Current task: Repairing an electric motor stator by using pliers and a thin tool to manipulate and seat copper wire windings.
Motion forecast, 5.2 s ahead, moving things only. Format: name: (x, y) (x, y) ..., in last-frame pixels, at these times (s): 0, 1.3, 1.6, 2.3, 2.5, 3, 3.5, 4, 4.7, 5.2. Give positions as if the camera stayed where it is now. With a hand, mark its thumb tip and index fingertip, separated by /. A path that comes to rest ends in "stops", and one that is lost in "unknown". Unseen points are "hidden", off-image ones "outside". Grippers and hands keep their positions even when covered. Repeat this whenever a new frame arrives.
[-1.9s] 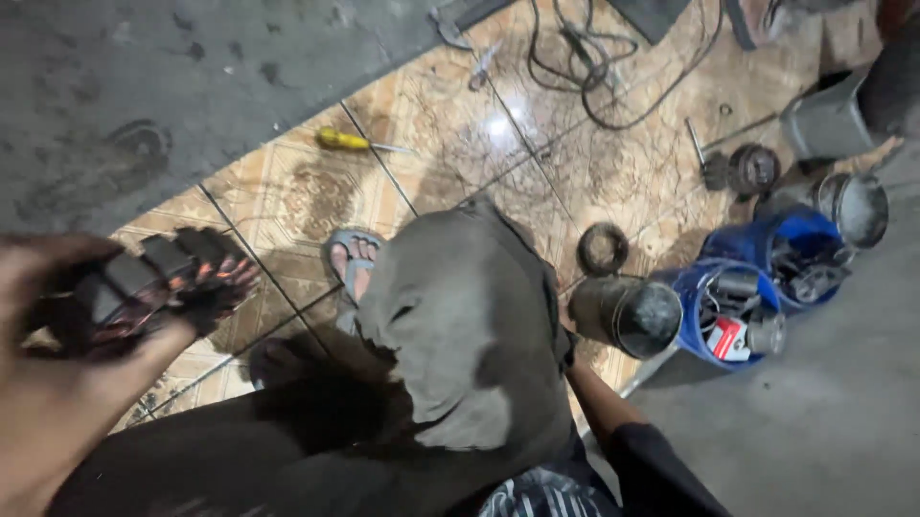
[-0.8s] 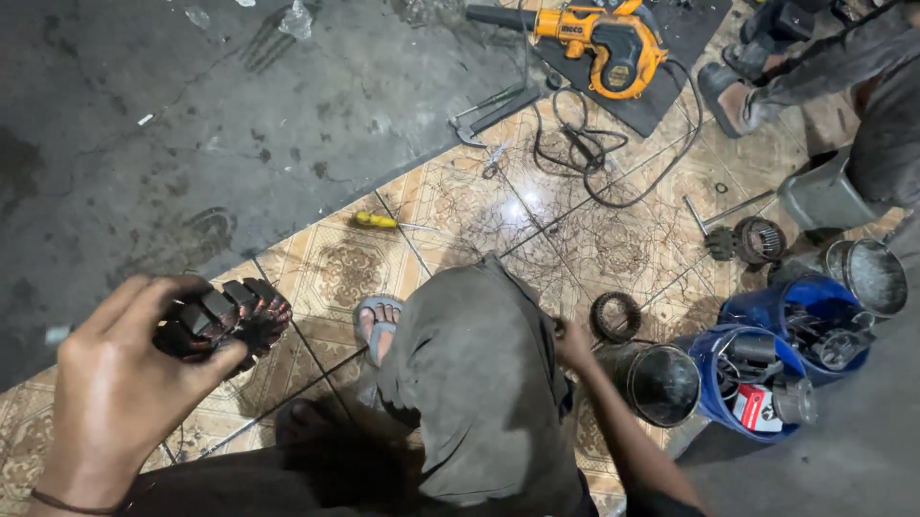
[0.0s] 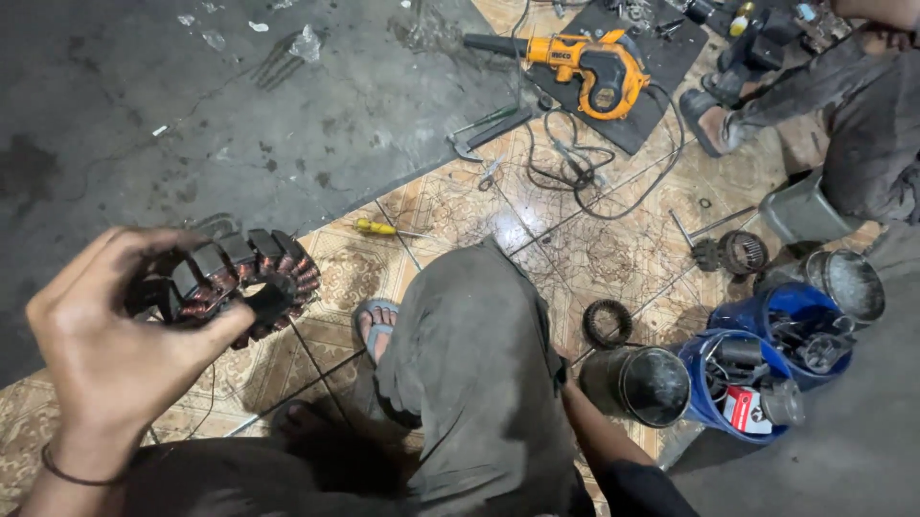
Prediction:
round motor stator with copper windings: (230, 287) (312, 414) (384, 416) (405, 458) (399, 473) (403, 481) (402, 435) (435, 447) (401, 511) (377, 500)
orange-handled needle-nose pliers: hidden (573, 352) (568, 406) (507, 410) (496, 408) (511, 409) (514, 425) (521, 420) (522, 488) (488, 485)
left hand: (234, 279)/(196, 245) (308, 407)/(312, 373) (373, 419)/(311, 397) (408, 454)/(348, 440) (411, 459)/(351, 445) (429, 481)/(381, 461) (398, 428)/(366, 387) outside/(387, 406) outside/(356, 483) outside/(337, 459)
right hand: (545, 345)/(542, 344) (576, 367)/(575, 344) (573, 425)/(565, 418) (514, 424)/(535, 426) (502, 422)/(524, 422) (517, 433)/(507, 401) (505, 454)/(503, 411) (506, 446)/(504, 409) (506, 504)/(502, 459) (484, 509)/(469, 454)

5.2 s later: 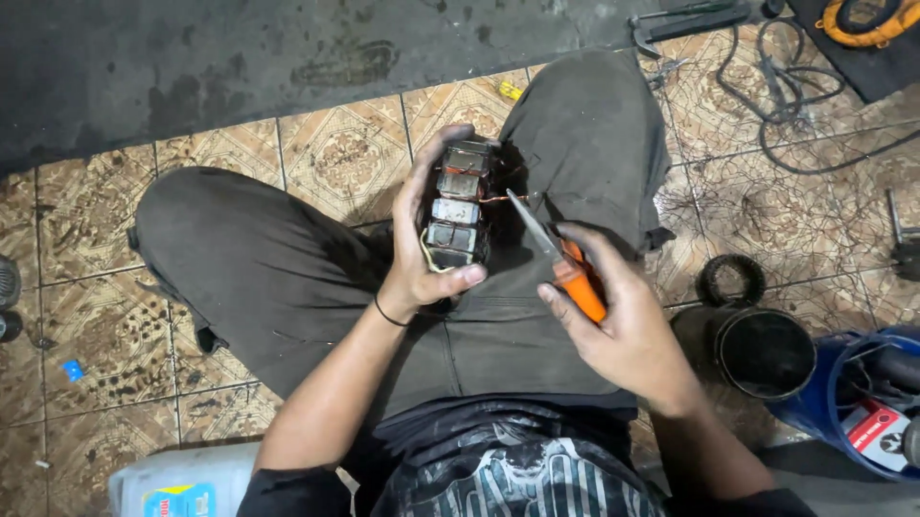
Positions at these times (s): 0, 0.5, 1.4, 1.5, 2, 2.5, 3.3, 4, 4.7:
round motor stator with copper windings: (460, 205) (463, 207) (468, 208) (470, 207) (472, 215) (492, 259) (530, 250) (511, 275) (508, 240)
orange-handled needle-nose pliers: (563, 266) (532, 271) (520, 261) (522, 262) (534, 263) (604, 305) (564, 298) (606, 311) (557, 291)
left hand: (483, 275)/(440, 141) (490, 278)/(447, 131) (494, 263)/(425, 125) (492, 265)/(430, 127) (474, 278)/(490, 142) (473, 338)/(517, 193) (552, 325)/(527, 176) (491, 363)/(534, 207) (525, 312)/(499, 156)
right hand: (549, 293)/(556, 232) (531, 296)/(521, 230) (509, 274)/(512, 216) (510, 271)/(512, 219) (513, 287)/(521, 247) (592, 331)/(584, 272) (549, 315)/(559, 251) (587, 331)/(581, 295) (546, 304)/(548, 247)

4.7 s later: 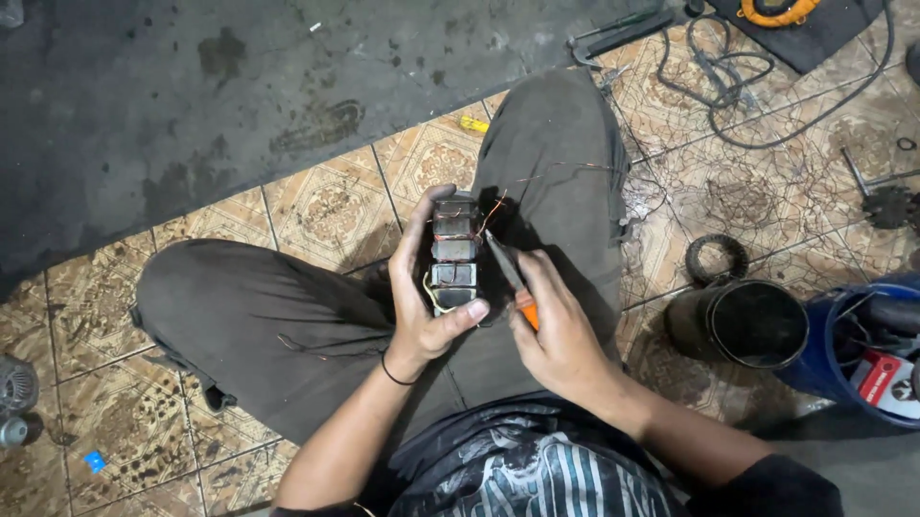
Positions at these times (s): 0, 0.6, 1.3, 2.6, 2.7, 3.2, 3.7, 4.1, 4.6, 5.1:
round motor stator with copper windings: (456, 251) (444, 254) (440, 251) (467, 266) (469, 265) (480, 266) (525, 187) (500, 126) (480, 127) (518, 195)
orange-handled needle-nose pliers: (519, 292) (499, 287) (494, 283) (519, 310) (521, 307) (563, 293) (610, 216) (615, 132) (601, 104) (614, 209)
left hand: (479, 310)/(437, 182) (459, 303)/(417, 180) (460, 294)/(424, 177) (498, 326)/(446, 197) (501, 323)/(445, 196) (518, 326)/(479, 202) (553, 243)/(552, 151) (541, 172)/(507, 81) (494, 161)/(464, 77) (539, 248)/(530, 211)
right hand: (512, 306)/(502, 253) (495, 303)/(487, 250) (489, 301)/(481, 240) (479, 319)/(486, 307) (477, 311)/(482, 301) (540, 323)/(530, 290) (613, 242)/(586, 194) (608, 166)/(596, 148) (592, 140)/(578, 97) (613, 240)/(598, 199)

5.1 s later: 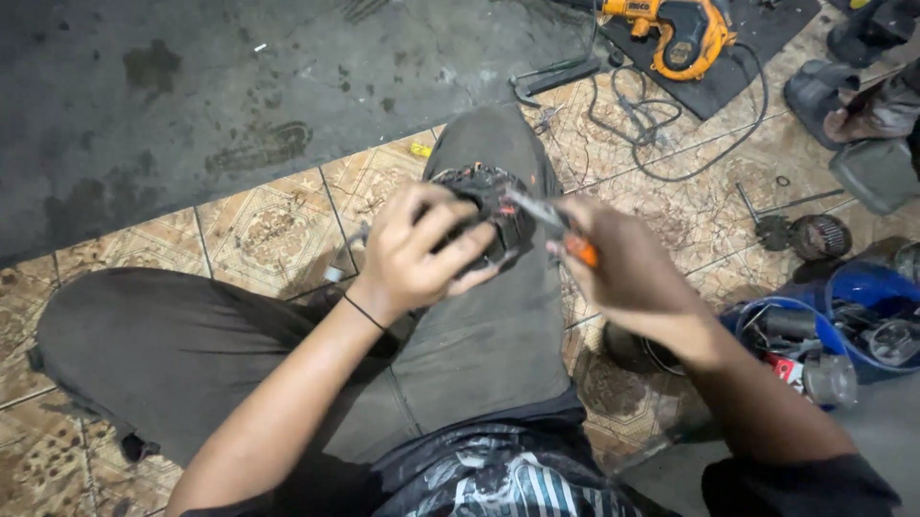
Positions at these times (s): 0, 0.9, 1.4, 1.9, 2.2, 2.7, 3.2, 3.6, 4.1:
round motor stator with copper windings: (477, 218) (476, 221) (479, 227) (495, 232) (506, 231) (506, 234) (498, 234) stops
orange-handled needle-nose pliers: (562, 233) (577, 280) (570, 282) (578, 291) (575, 304) (559, 314) (577, 311) (577, 248) (605, 274)
left hand: (498, 269)/(489, 233) (521, 264)/(502, 264) (520, 295)/(528, 255) (540, 273)/(518, 194) (550, 279)/(528, 191) (555, 279)/(531, 191) (539, 280)/(518, 188) (537, 274)/(513, 195) (536, 277)/(505, 195)
right hand: (562, 261)/(548, 224) (557, 299)/(573, 289) (521, 294)/(536, 280) (546, 300)/(555, 293) (540, 314)/(556, 315) (524, 315)/(540, 322) (544, 322)/(553, 314) (546, 264)/(549, 252) (576, 289)/(590, 284)

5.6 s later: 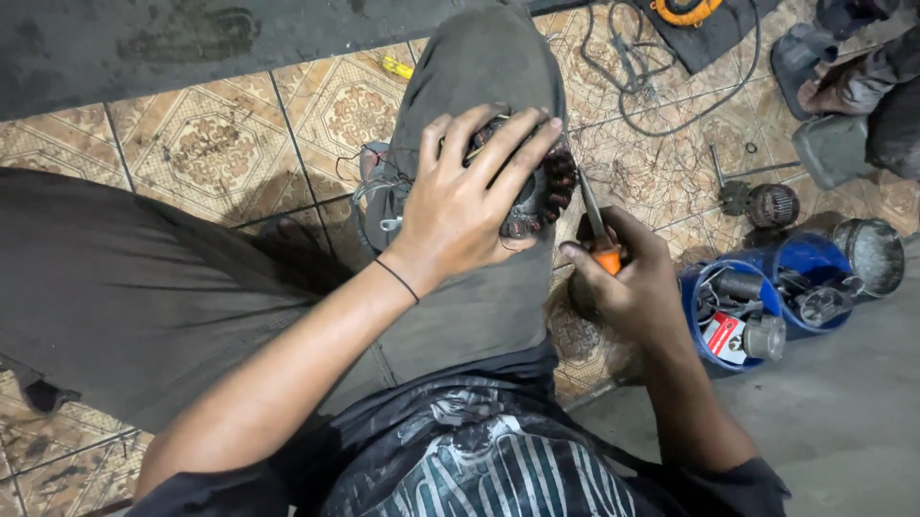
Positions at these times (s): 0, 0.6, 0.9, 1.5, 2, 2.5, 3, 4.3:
orange-handled needle-nose pliers: (601, 240) (585, 250) (592, 244) (586, 232) (585, 237) (581, 230) (566, 237) (576, 219)
left hand: (549, 245)/(550, 125) (541, 226)/(548, 128) (551, 226)/(538, 123) (534, 246)/(521, 135) (550, 234)/(535, 127) (552, 232)/(537, 127) (564, 232)/(546, 124) (527, 232)/(553, 118)
right hand: (565, 250)/(575, 239) (549, 266)/(561, 255) (567, 260)/(580, 216) (550, 249)/(551, 214) (552, 251)/(550, 213) (549, 245)/(547, 210) (533, 228)/(540, 217) (560, 242)/(569, 228)

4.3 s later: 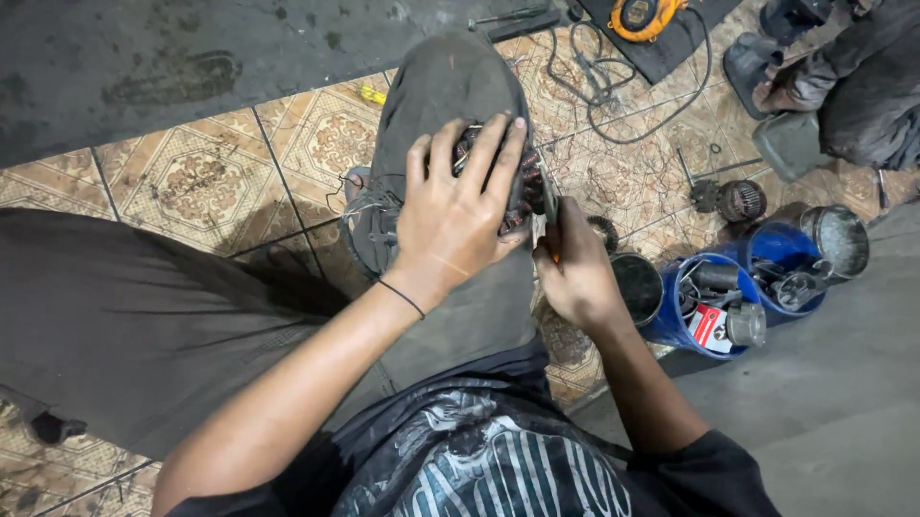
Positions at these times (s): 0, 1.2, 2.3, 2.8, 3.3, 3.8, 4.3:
orange-handled needle-nose pliers: (552, 220) (546, 228) (566, 228) (580, 221) (586, 216) (578, 223) (553, 222)
left hand: (508, 235)/(519, 127) (515, 223)/(508, 124) (514, 221)/(514, 127) (510, 226)/(517, 131) (514, 225)/(518, 129) (536, 227)/(525, 133) (534, 217)/(525, 127)
right hand: (540, 242)/(546, 228) (515, 244)/(526, 203) (581, 244)/(553, 238) (586, 233)/(592, 245) (611, 218)/(576, 236) (576, 256)/(574, 254) (535, 256)/(537, 252)

